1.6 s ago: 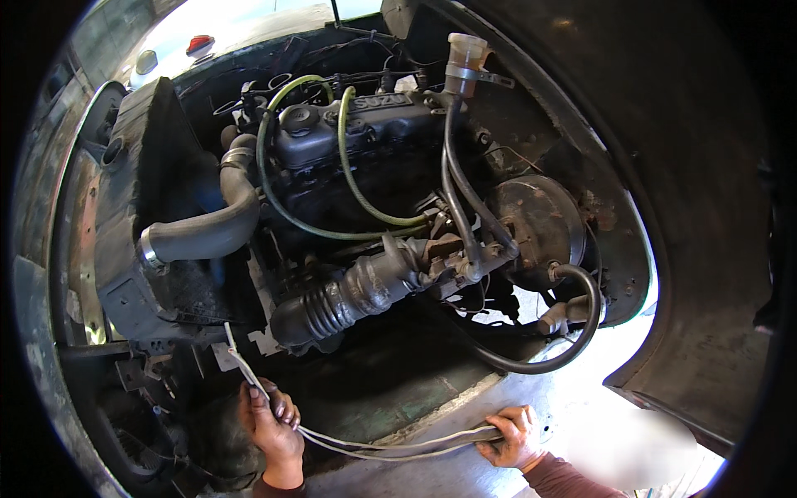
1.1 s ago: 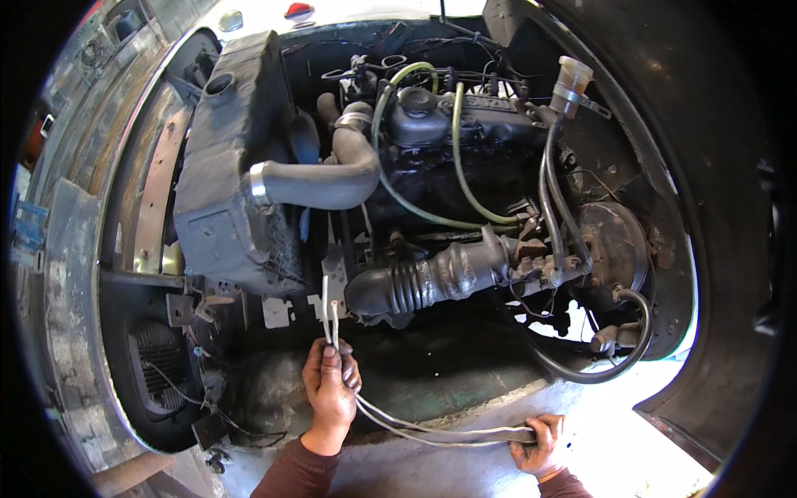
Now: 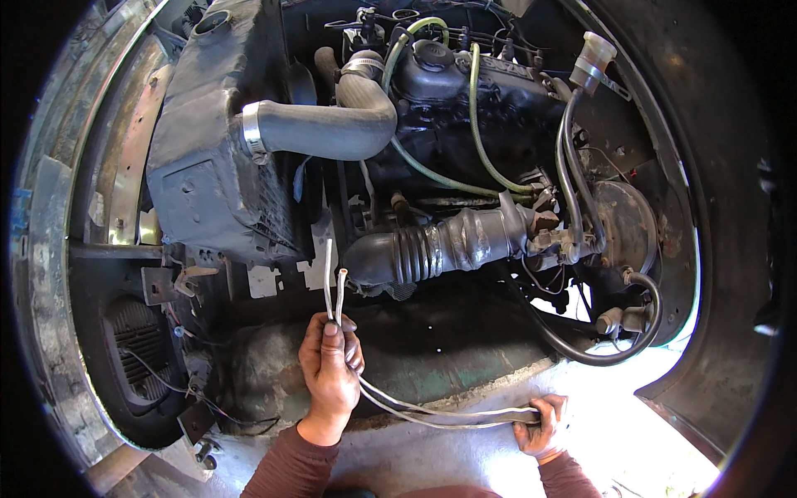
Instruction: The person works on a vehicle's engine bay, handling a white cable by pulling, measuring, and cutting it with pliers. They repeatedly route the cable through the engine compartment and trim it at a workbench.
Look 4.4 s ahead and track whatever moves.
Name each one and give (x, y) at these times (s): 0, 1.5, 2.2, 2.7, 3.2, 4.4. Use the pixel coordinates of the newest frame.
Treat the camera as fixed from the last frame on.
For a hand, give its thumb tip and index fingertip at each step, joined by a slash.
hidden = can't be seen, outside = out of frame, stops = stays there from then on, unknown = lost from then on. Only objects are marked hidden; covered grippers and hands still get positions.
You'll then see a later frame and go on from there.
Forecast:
white two-strand cable: (396, 407) (399, 406) (441, 485) (446, 484) (448, 482) (463, 484)
left hand: (329, 324)/(347, 332) (320, 313)/(341, 315) (493, 458)/(486, 450) (497, 455)/(493, 445) (499, 453)/(499, 443) (486, 464)/(481, 456)

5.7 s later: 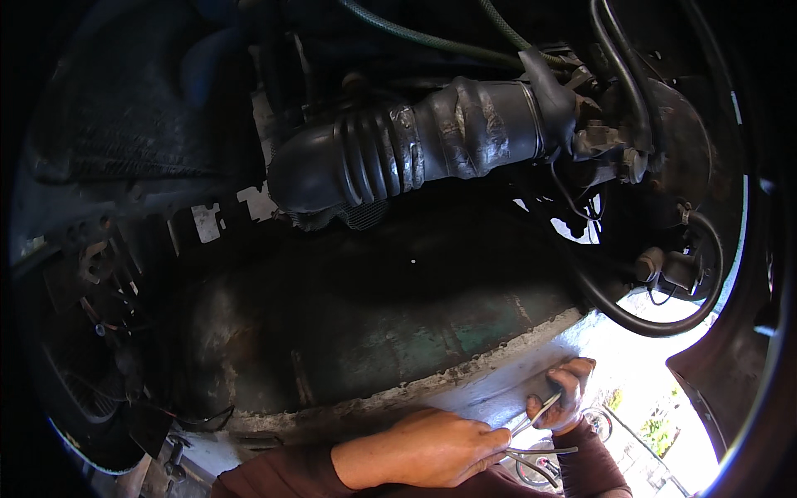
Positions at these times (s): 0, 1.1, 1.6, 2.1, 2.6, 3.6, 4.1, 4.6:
white two-strand cable: (513, 438) (497, 446) (429, 466) outside outside (337, 493) (353, 478) (333, 465)
left hand: (494, 461)/(498, 443) (491, 455)/(489, 442) (493, 434)/(487, 421) outside outside (291, 495)/(295, 493) (349, 491)/(340, 488) outside
right hand: (527, 396)/(551, 375) (520, 393)/(545, 371) (526, 381)/(546, 360) (533, 365)/(546, 353) (455, 475)/(447, 471) (422, 460)/(424, 453) (389, 450)/(394, 441) (359, 435)/(360, 429)

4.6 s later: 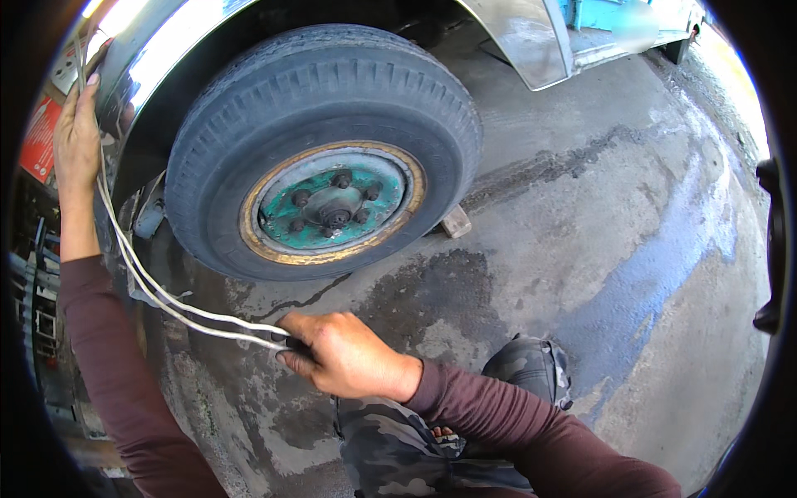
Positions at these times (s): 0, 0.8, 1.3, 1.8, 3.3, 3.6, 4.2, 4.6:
white two-strand cable: (149, 289) (151, 265) (144, 245) (139, 248) outside (133, 486) (78, 377) (47, 348)
left hand: (85, 85)/(87, 72) (92, 96)/(99, 103) (82, 88)/(84, 103) (77, 91)/(81, 105) (102, 442)/(114, 468) (95, 467)/(98, 468) (60, 376)/(60, 372) unknown
right hand: (290, 360)/(292, 339) (288, 319)/(293, 299) (271, 308)/(277, 287) (280, 305)/(284, 287) outside (214, 495)/(224, 479) (102, 345)/(106, 339) (54, 300)/(58, 300)

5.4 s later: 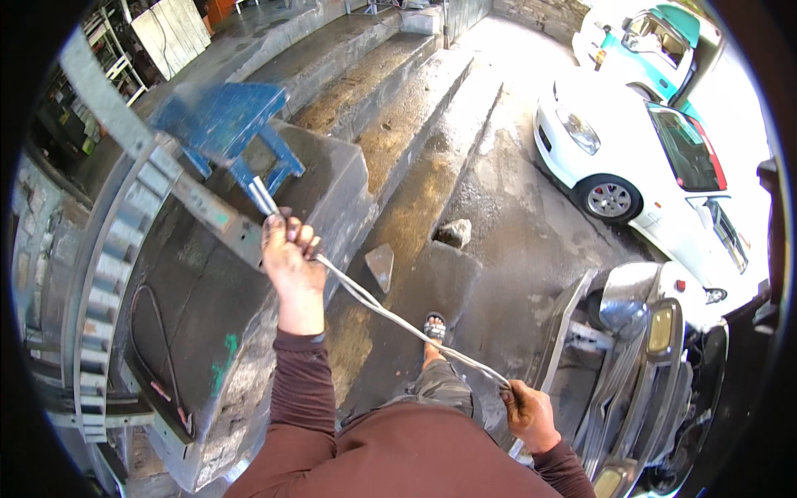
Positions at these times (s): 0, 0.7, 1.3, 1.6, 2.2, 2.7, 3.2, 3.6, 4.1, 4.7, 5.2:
white two-strand cable: (380, 309) (396, 107) (338, 37) (302, 21) outside outside outside outside outside outside outside
left hand: (271, 216)/(283, 212) (315, 96)/(322, 92) (282, 37)/(286, 35) (235, 40)/(239, 39) (198, 26)/(206, 23) outside outside outside outside outside outside
right hand: (502, 395)/(503, 389) (503, 133)/(504, 126) (417, 41)/(419, 45) (368, 11)/(371, 12) outside outside outside outside outside outside outside

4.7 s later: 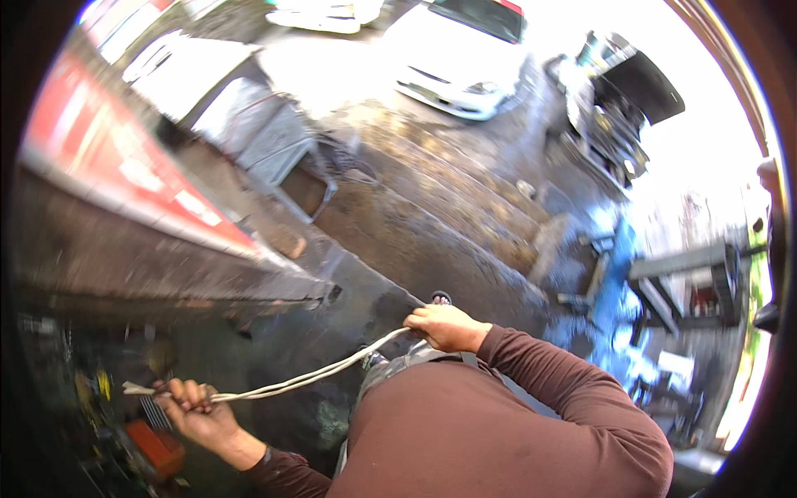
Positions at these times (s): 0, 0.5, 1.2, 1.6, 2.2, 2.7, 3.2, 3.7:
white two-strand cable: (280, 387) (450, 221) (525, 141) (535, 145) (561, 150) (581, 150) (616, 173) (647, 194)
left hand: (157, 398)/(160, 380) (339, 138)/(360, 131) (506, 79)/(510, 82) (513, 93)/(515, 94) (557, 112)/(559, 116) (582, 122)/(583, 125) (610, 154)/(611, 155) (643, 173)/(644, 178)
right hand: (417, 334)/(409, 327) (520, 267)/(516, 255) (550, 210)/(548, 216) (554, 192)/(554, 200) (570, 195)/(571, 200) (585, 184)/(585, 189) (618, 204)/(618, 208) (646, 227)/(645, 229)

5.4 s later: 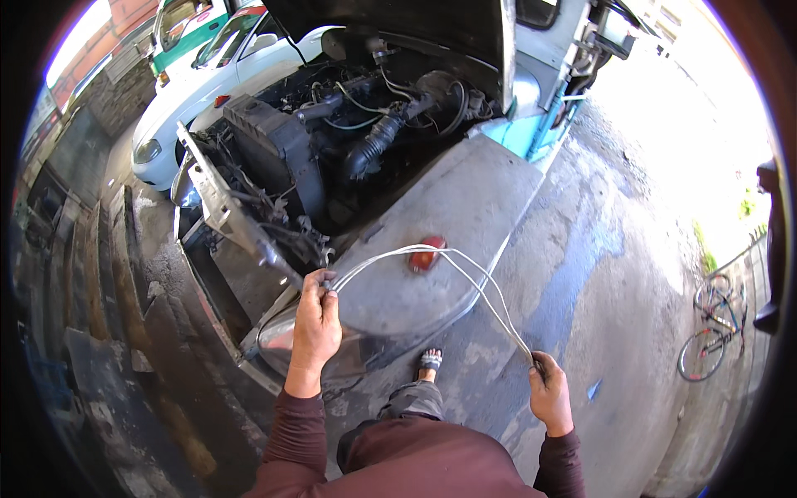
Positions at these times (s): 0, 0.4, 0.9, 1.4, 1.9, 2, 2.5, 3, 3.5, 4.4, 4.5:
white two-strand cable: (430, 249) (434, 160) (414, 133) (415, 147) (407, 161) (408, 161) (409, 163) (410, 165) (423, 134) (450, 444) (428, 478)
left hand: (332, 292)/(338, 282) (354, 182)/(360, 179) (370, 165)/(370, 163) (394, 161)/(392, 160) (395, 161)/(389, 159) (396, 156)/(390, 154) (395, 158)/(391, 162) (397, 158)/(394, 163) (391, 150)/(386, 153) outside outside
right hand: (534, 371)/(533, 358) (527, 227)/(522, 219) (469, 159)/(465, 158) (424, 166)/(429, 168) (410, 188)/(411, 187) (412, 187)/(413, 186) (416, 186)/(417, 187) (417, 185)/(418, 187) (483, 135)/(475, 132) (496, 356)/(497, 346) (457, 396)/(459, 383)

